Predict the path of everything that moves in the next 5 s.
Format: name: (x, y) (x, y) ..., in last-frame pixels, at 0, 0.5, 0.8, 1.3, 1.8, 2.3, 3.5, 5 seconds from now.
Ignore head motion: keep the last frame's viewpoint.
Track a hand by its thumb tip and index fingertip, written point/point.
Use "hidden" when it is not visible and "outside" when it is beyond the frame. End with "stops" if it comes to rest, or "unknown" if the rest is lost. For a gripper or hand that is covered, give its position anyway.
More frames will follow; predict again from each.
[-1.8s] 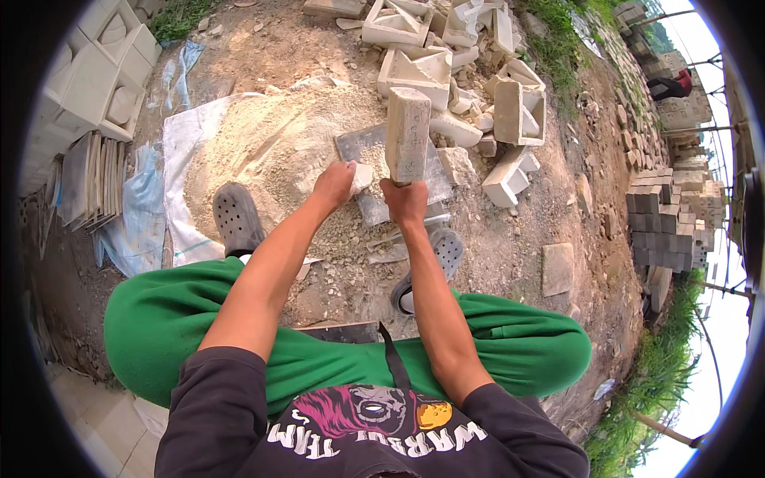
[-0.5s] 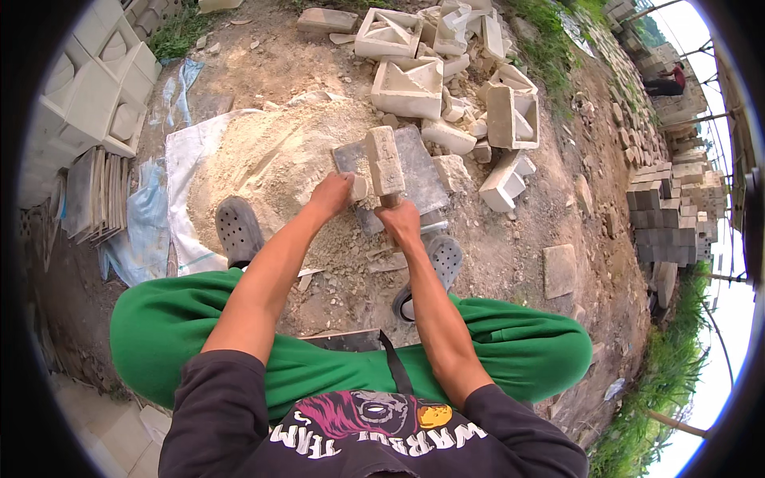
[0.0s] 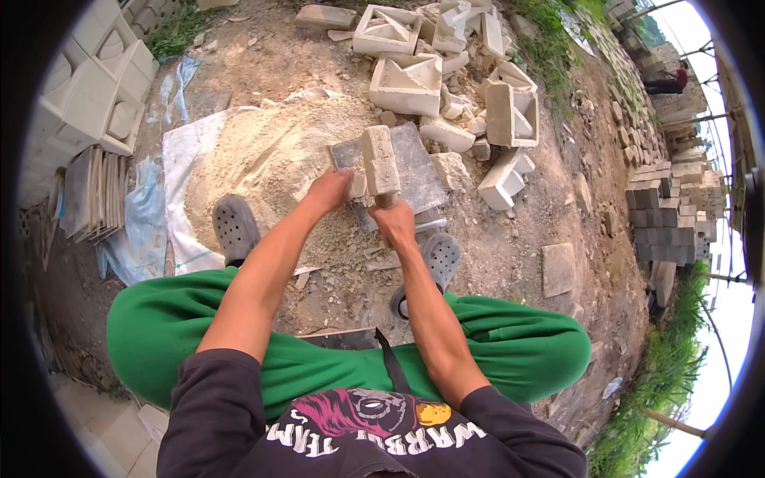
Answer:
wooden mallet: (380, 163) (374, 171) (391, 152) (401, 143) (383, 137) (390, 145) (408, 140) (400, 139)
right hand: (375, 208)/(381, 211) (369, 215)/(376, 214) (371, 199)/(378, 203) (377, 187)/(383, 196) (370, 187)/(378, 189) (376, 196)/(381, 199) (377, 189)/(384, 194) (381, 188)/(388, 193)

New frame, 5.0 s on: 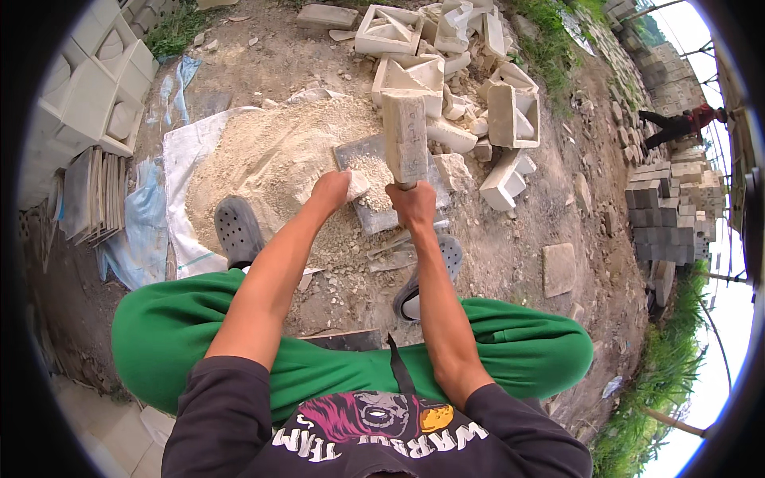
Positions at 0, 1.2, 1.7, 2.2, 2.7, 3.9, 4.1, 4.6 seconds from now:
wooden mallet: (405, 140) (419, 128) (402, 135) (403, 139) (390, 155) (396, 149) (375, 176) (412, 175)
small white stone chunk: (357, 184) (354, 184) (356, 184) (354, 184) (354, 185) (356, 185) (352, 186) (315, 184)
left hand: (350, 197)/(345, 178) (348, 193)/(343, 181) (348, 197)/(342, 184) (347, 194)/(341, 182) (344, 195)/(343, 183) (354, 196)/(345, 183) (353, 197)/(344, 180) (327, 199)/(311, 175)
right hand: (386, 190)/(393, 194) (391, 180)/(399, 180) (385, 188)/(394, 186) (387, 190)/(394, 194) (384, 203)/(392, 201) (381, 199)/(389, 203) (382, 220)/(392, 222) (399, 215)/(408, 218)

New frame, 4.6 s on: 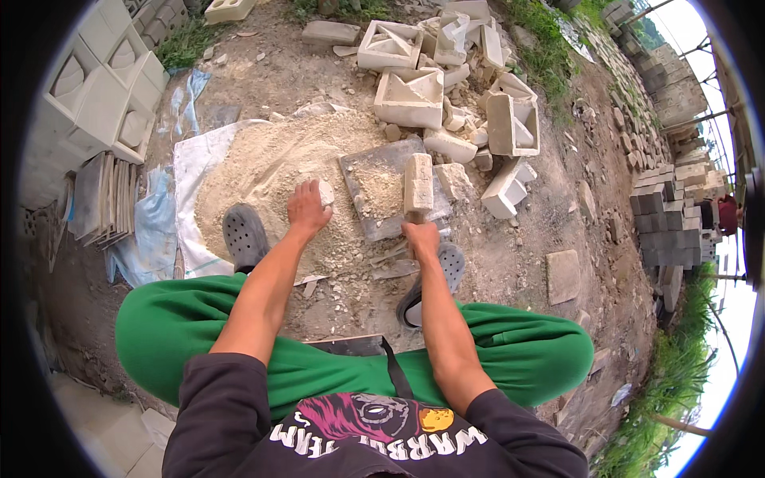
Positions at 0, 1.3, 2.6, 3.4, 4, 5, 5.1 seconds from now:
wooden mallet: (418, 185) (395, 170) (417, 165) (421, 160) (400, 170) (411, 181) (426, 181)
left hand: (335, 208)/(321, 184) (340, 202)/(337, 172) (352, 208)/(354, 186) (367, 208)/(368, 180) (360, 210)/(358, 185) (369, 226)/(367, 213) (371, 223)/(367, 213)
right hand: (405, 224)/(415, 227) (385, 214)/(390, 220) (403, 211)/(412, 214) (400, 207)/(410, 209) (387, 217)/(397, 215) (401, 226)/(410, 226) (407, 226)/(414, 224)

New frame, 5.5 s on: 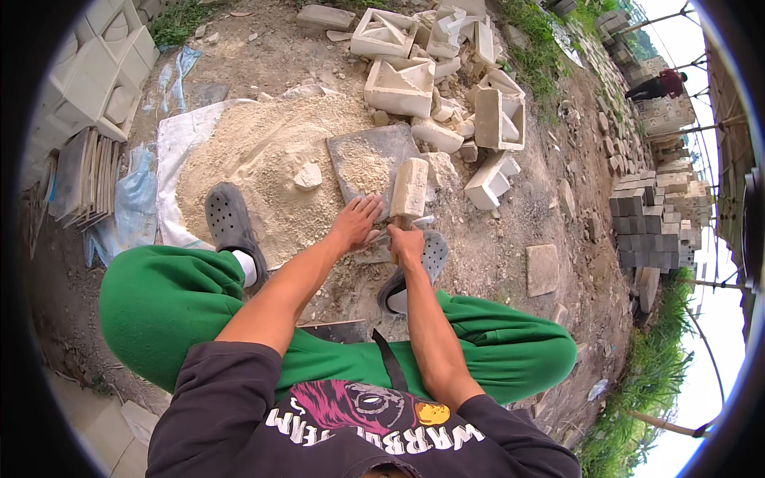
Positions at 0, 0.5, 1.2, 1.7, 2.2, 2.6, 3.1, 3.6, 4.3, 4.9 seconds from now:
wooden mallet: (409, 190) (407, 162) (398, 154) (369, 169) (376, 171) (431, 170) (435, 203) (383, 168) (346, 164) (354, 162)
gray square plate: (378, 171) (378, 171) (378, 171) (378, 171) (388, 169) (374, 171) (363, 165) (306, 145) (292, 141) (304, 136)
left hand: (378, 232)/(380, 204) (360, 199)/(351, 170) (352, 206)/(343, 202) (349, 205)/(349, 208) (349, 188)/(354, 205) (348, 181)/(353, 202) (340, 173)/(339, 183) (285, 171)/(284, 176) (281, 171)/(286, 171) (287, 168)/(290, 169)
right hand: (390, 227)/(396, 228) (385, 204)/(393, 208) (379, 198)/(386, 198) (361, 214)/(372, 217) (367, 216)/(376, 218) (401, 218)/(404, 222) (395, 233)/(397, 236) (353, 216)/(360, 218) (341, 220)/(346, 216) (345, 218)/(352, 220)

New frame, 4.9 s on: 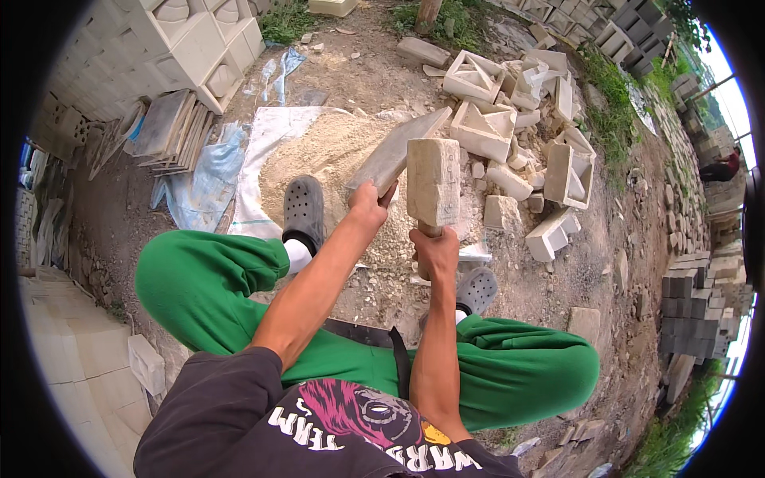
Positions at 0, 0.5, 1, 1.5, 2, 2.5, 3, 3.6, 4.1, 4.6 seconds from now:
wooden mallet: (433, 185) (514, 216) (501, 231) (468, 237) (462, 236) (464, 239) (466, 239) (470, 226) (460, 211) (454, 197)
small white stone chunk: (390, 191) (390, 191) (390, 191) (393, 190) (422, 197) (430, 205) (428, 203) (430, 205) (428, 205) (423, 205)
gray square plate: (394, 152) (445, 176) (449, 208) stops
left hand: (371, 178)/(373, 180) (422, 192)/(399, 182) (410, 228)/(402, 221) (389, 205)/(382, 180) (416, 210)/(414, 185) (420, 211)/(436, 193) (426, 212)/(414, 198) (426, 209)/(414, 203) (424, 210)/(413, 205) (420, 210)/(409, 206)
right hand: (414, 232)/(419, 236) (474, 241)/(475, 245) (462, 252)/(463, 259) (438, 261)/(438, 274) (432, 258)/(433, 270) (433, 261)/(434, 272) (433, 261)/(434, 269) (440, 250)/(442, 262) (436, 244)/(440, 251) (438, 232)/(442, 239)

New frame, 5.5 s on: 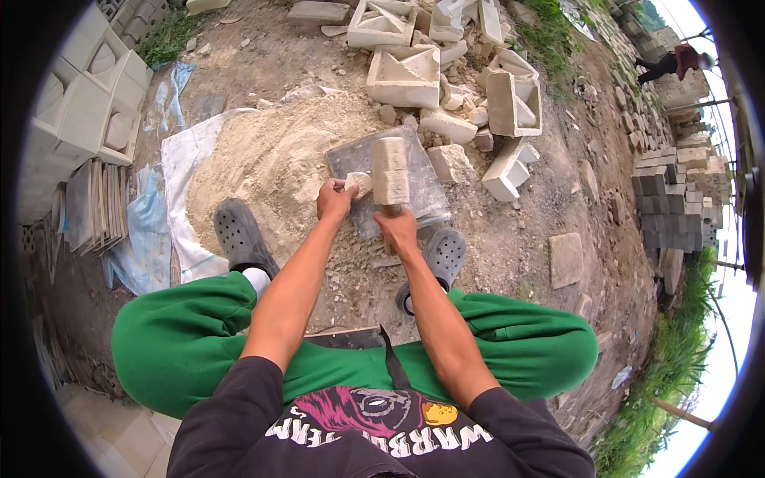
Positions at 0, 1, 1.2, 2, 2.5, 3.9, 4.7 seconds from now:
wooden mallet: (390, 173) (403, 158) (386, 170) (412, 148) (418, 144) (381, 168) (390, 162)
right hand: (380, 212)/(388, 214) (377, 198)/(382, 202) (376, 210)/(382, 212) (381, 192)/(385, 195) (390, 186)/(392, 193) (371, 211)/(380, 214) (367, 203)/(375, 206)

